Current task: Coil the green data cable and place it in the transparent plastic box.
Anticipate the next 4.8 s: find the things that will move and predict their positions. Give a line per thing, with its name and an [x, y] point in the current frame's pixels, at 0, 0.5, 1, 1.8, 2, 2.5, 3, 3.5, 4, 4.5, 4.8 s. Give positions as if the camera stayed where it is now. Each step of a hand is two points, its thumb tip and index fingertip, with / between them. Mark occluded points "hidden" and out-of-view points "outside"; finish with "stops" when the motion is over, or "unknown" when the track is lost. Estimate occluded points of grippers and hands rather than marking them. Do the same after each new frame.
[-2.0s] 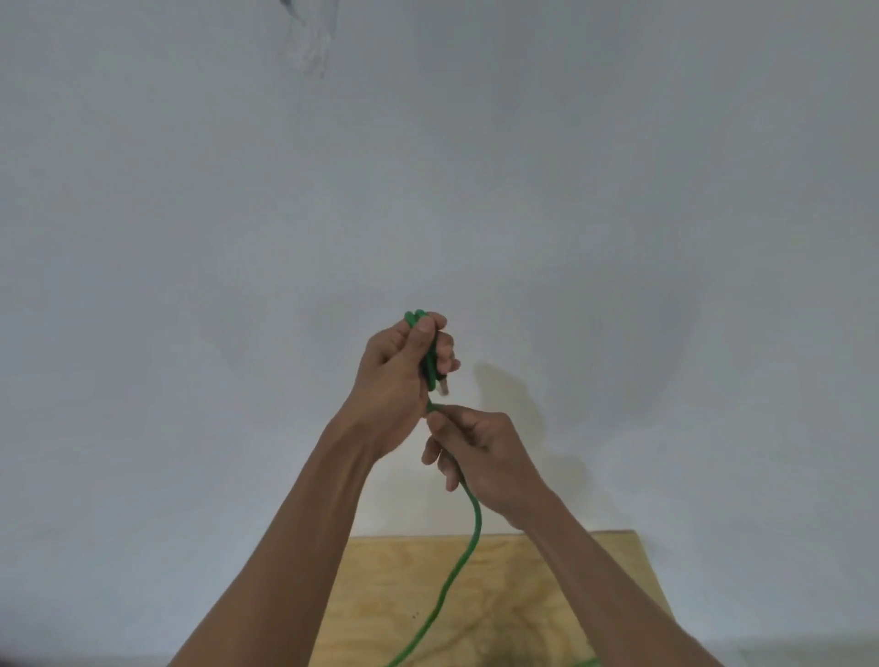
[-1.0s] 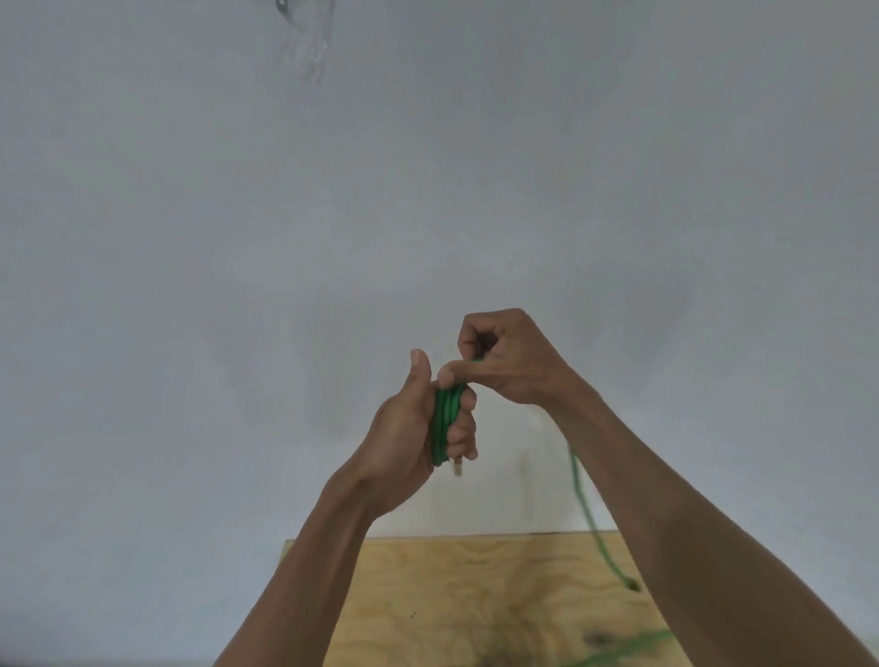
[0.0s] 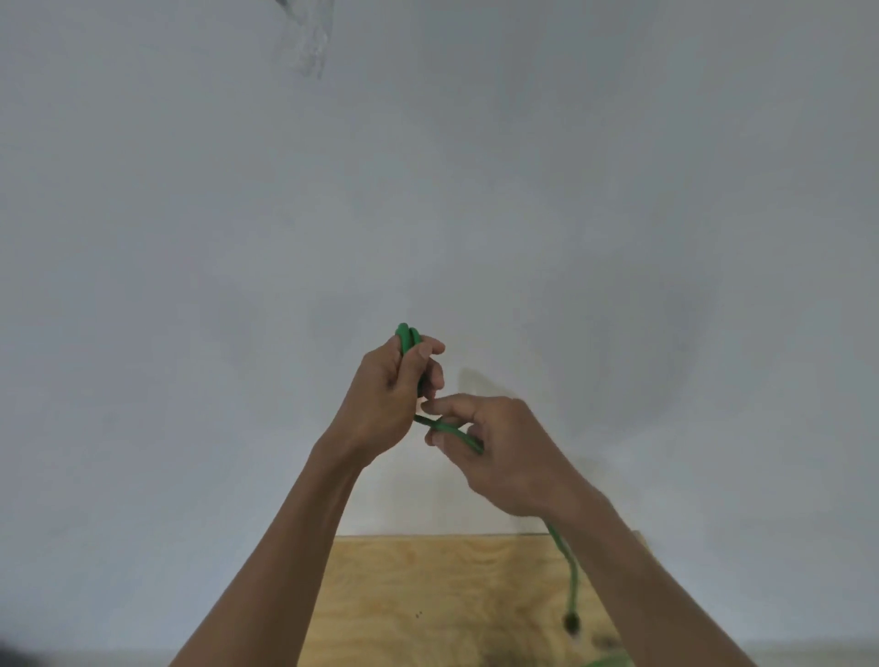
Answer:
green data cable: [415, 364] [439, 419] [439, 373] [438, 411] [425, 424] [436, 434] [400, 410] [386, 401] [380, 405] [393, 420] [403, 428]
left hand: [422, 343]/[441, 356] [439, 363]/[475, 415] [447, 339]/[470, 350] [431, 359]/[447, 436] [423, 364]/[445, 443] [422, 366]/[439, 431] [365, 365]/[404, 412] [348, 361]/[391, 399] [341, 368]/[388, 400] [355, 377]/[384, 424] [362, 384]/[393, 430]
right hand: [437, 430]/[421, 403] [455, 366]/[462, 349] [439, 415]/[430, 443] [435, 415]/[458, 395] [431, 416]/[456, 400] [429, 398]/[442, 393] [417, 409]/[410, 397] [401, 430]/[403, 411] [383, 421]/[390, 415] [392, 433]/[397, 399] [401, 435]/[414, 403]

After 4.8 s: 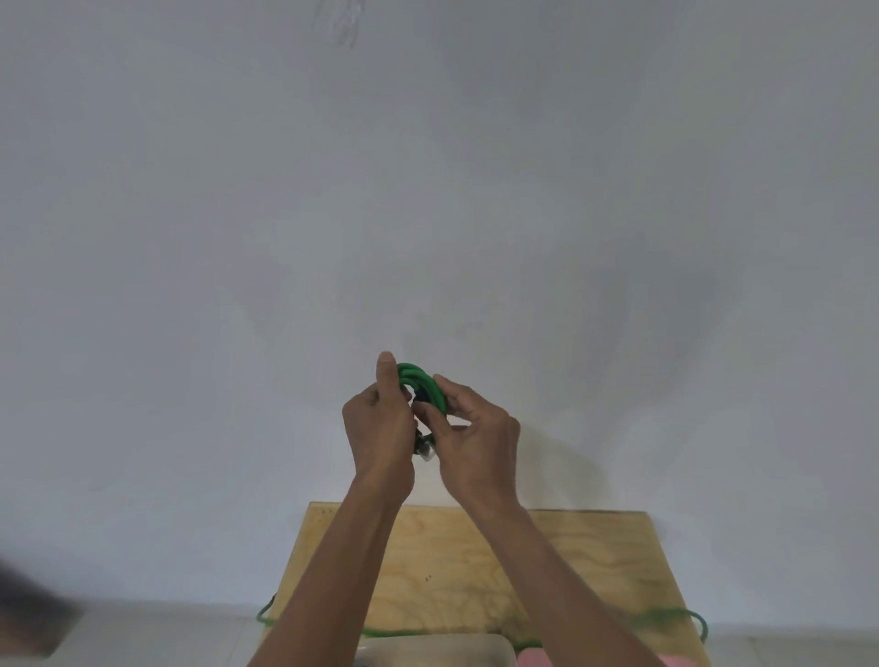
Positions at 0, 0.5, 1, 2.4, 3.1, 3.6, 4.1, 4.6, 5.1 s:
green data cable: [423, 396] [443, 432] [400, 472] [454, 546] [411, 646] outside outside stops
left hand: [385, 354]/[414, 398] [408, 386]/[437, 423] [375, 418]/[397, 454] [436, 480]/[446, 528] [362, 570]/[373, 597] outside/[318, 641] outside/[320, 646] stops
right hand: [421, 403]/[434, 374] [444, 439]/[452, 411] [396, 471]/[405, 450] [460, 528]/[463, 512] [425, 629]/[430, 621] outside outside outside outside

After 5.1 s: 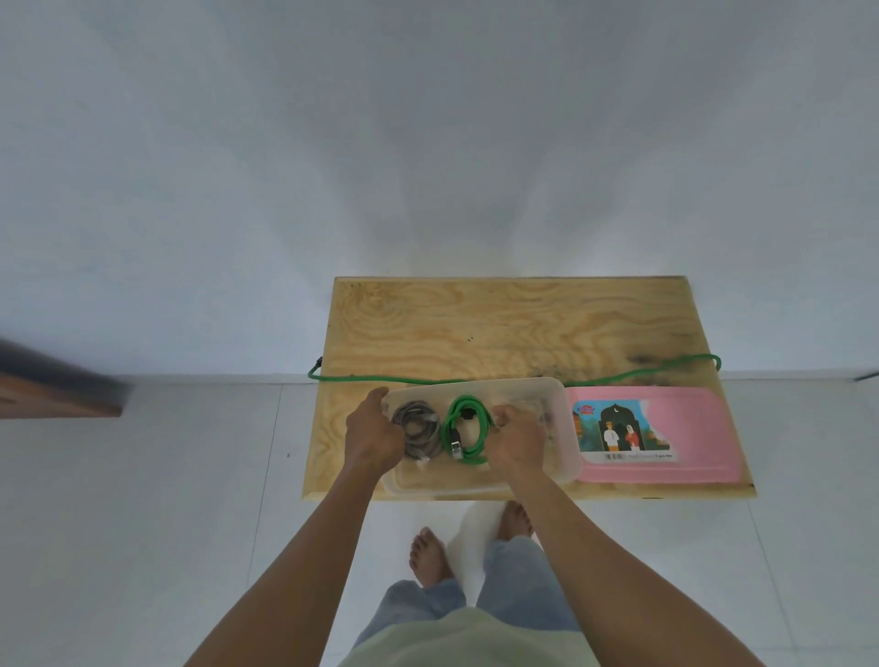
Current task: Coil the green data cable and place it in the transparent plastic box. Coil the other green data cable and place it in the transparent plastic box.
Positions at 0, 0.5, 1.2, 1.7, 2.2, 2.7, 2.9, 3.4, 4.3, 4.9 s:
green data cable: [508, 378] [508, 378] [446, 390] [438, 272] [414, 108] [530, 18] [557, 22] outside [418, 17] [474, 64]
left hand: [388, 429]/[383, 388] [373, 383]/[375, 367] [365, 379]/[382, 374] [370, 296]/[369, 302] [377, 255]/[392, 263] [461, 93]/[494, 111] [521, 52]/[546, 79] [527, 90]/[552, 83] outside outside
right hand: [497, 433]/[494, 411] [496, 377]/[486, 369] [467, 376]/[451, 379] [455, 266]/[444, 264] [455, 90]/[443, 79] [575, 176]/[555, 146] [601, 168]/[595, 148] [602, 105]/[593, 82] [426, 83]/[434, 119] [514, 42]/[529, 81]

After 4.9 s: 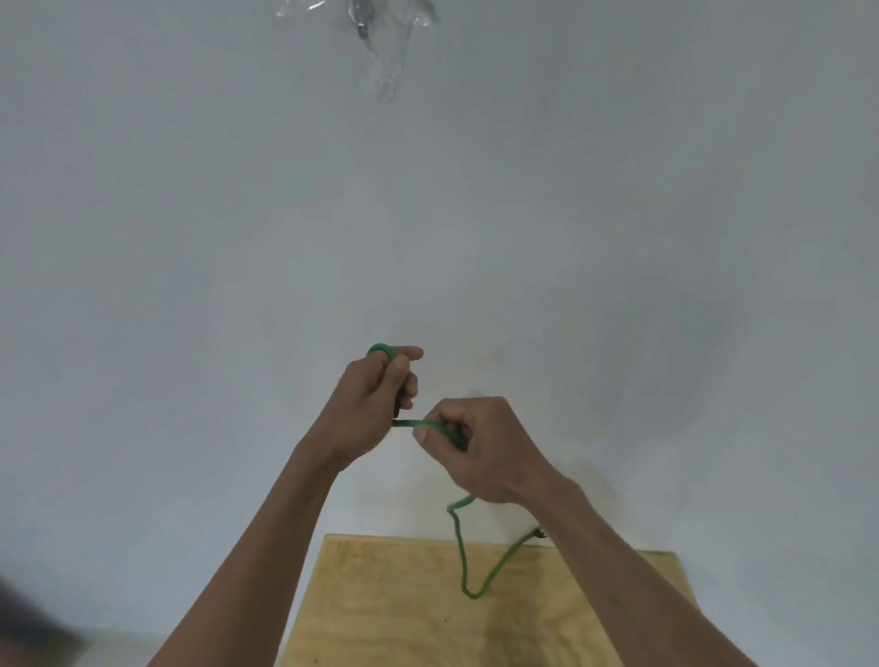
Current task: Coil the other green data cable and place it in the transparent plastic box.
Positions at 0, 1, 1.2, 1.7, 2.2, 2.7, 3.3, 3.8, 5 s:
green data cable: [409, 421] [453, 381] [443, 386] [434, 405] [448, 424] [481, 431] [505, 418] [493, 408] [447, 444]
left hand: [401, 357]/[420, 375] [463, 335]/[475, 347] [447, 342]/[464, 357] [427, 351]/[448, 369] [450, 374]/[461, 440] [494, 390]/[508, 426] [516, 363]/[531, 408] [496, 356]/[521, 392] [458, 393]/[470, 453]
right hand: [419, 427]/[432, 445] [458, 419]/[442, 428] [451, 431]/[445, 438] [446, 457]/[437, 450] [466, 415]/[451, 412] [486, 378]/[472, 374] [504, 370]/[471, 371] [490, 433]/[482, 452] [467, 398]/[464, 394]

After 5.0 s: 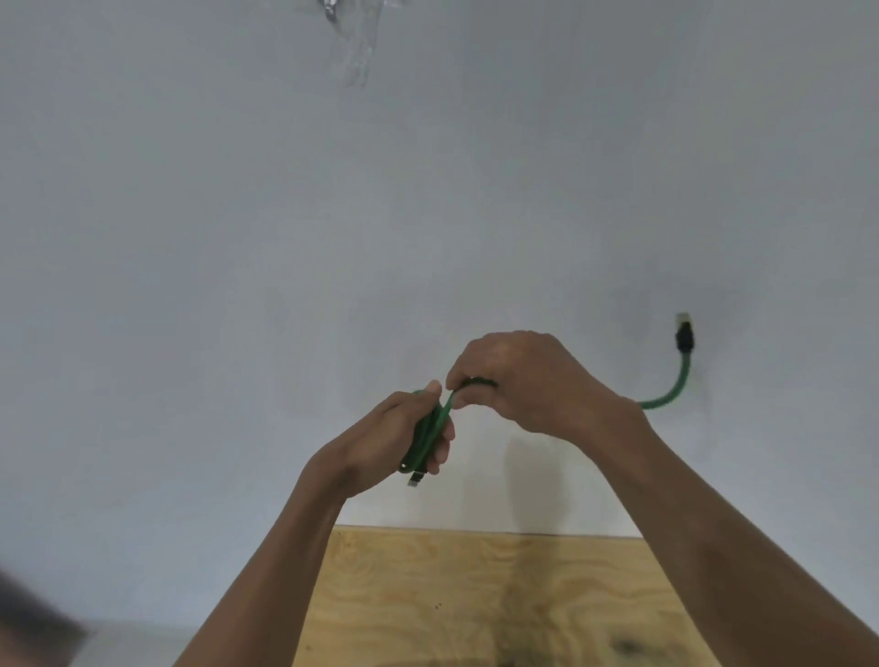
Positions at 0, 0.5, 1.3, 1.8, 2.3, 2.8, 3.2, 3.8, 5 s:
green data cable: [427, 433] [456, 396] [436, 416] [438, 435] [430, 421] [425, 422] [424, 417] [407, 411] [411, 429]
left hand: [439, 383]/[451, 442] [456, 334]/[481, 380] [450, 363]/[458, 432] [421, 356]/[436, 444] [425, 354]/[414, 426] [426, 354]/[416, 424] [409, 352]/[426, 416] [382, 361]/[402, 412] [390, 380]/[414, 428]
right hand: [447, 387]/[445, 384] [456, 416]/[453, 439] [465, 375]/[457, 419] [445, 399]/[440, 384] [445, 387]/[443, 386] [436, 383]/[437, 381] [444, 378]/[432, 385] [410, 416]/[427, 394] [392, 422]/[421, 425]

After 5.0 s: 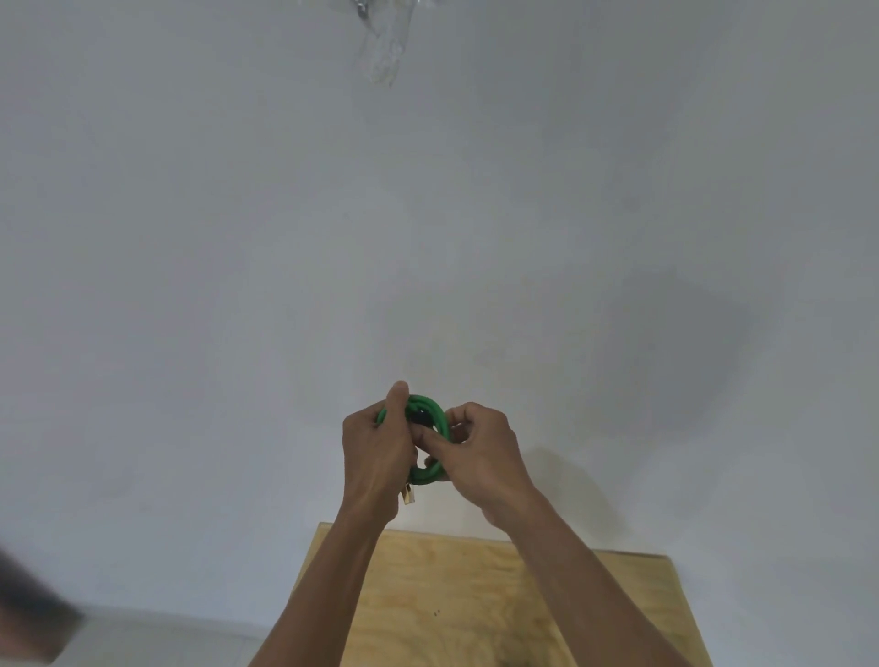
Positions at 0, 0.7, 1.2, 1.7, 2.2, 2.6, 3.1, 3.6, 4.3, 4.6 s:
green data cable: [422, 433] [423, 432] [429, 425] [477, 440] [524, 501] [493, 597] outside outside outside outside
left hand: [402, 383]/[425, 432] [417, 389]/[426, 427] [427, 391]/[439, 402] [473, 404]/[478, 413] [496, 453]/[509, 475] [470, 531]/[476, 563] [379, 646]/[368, 631] outside outside outside
right hand: [403, 425]/[431, 429] [426, 417]/[436, 413] [446, 415]/[454, 398] [479, 421]/[485, 401] [513, 475]/[517, 453] [488, 564]/[494, 543] outside outside outside outside

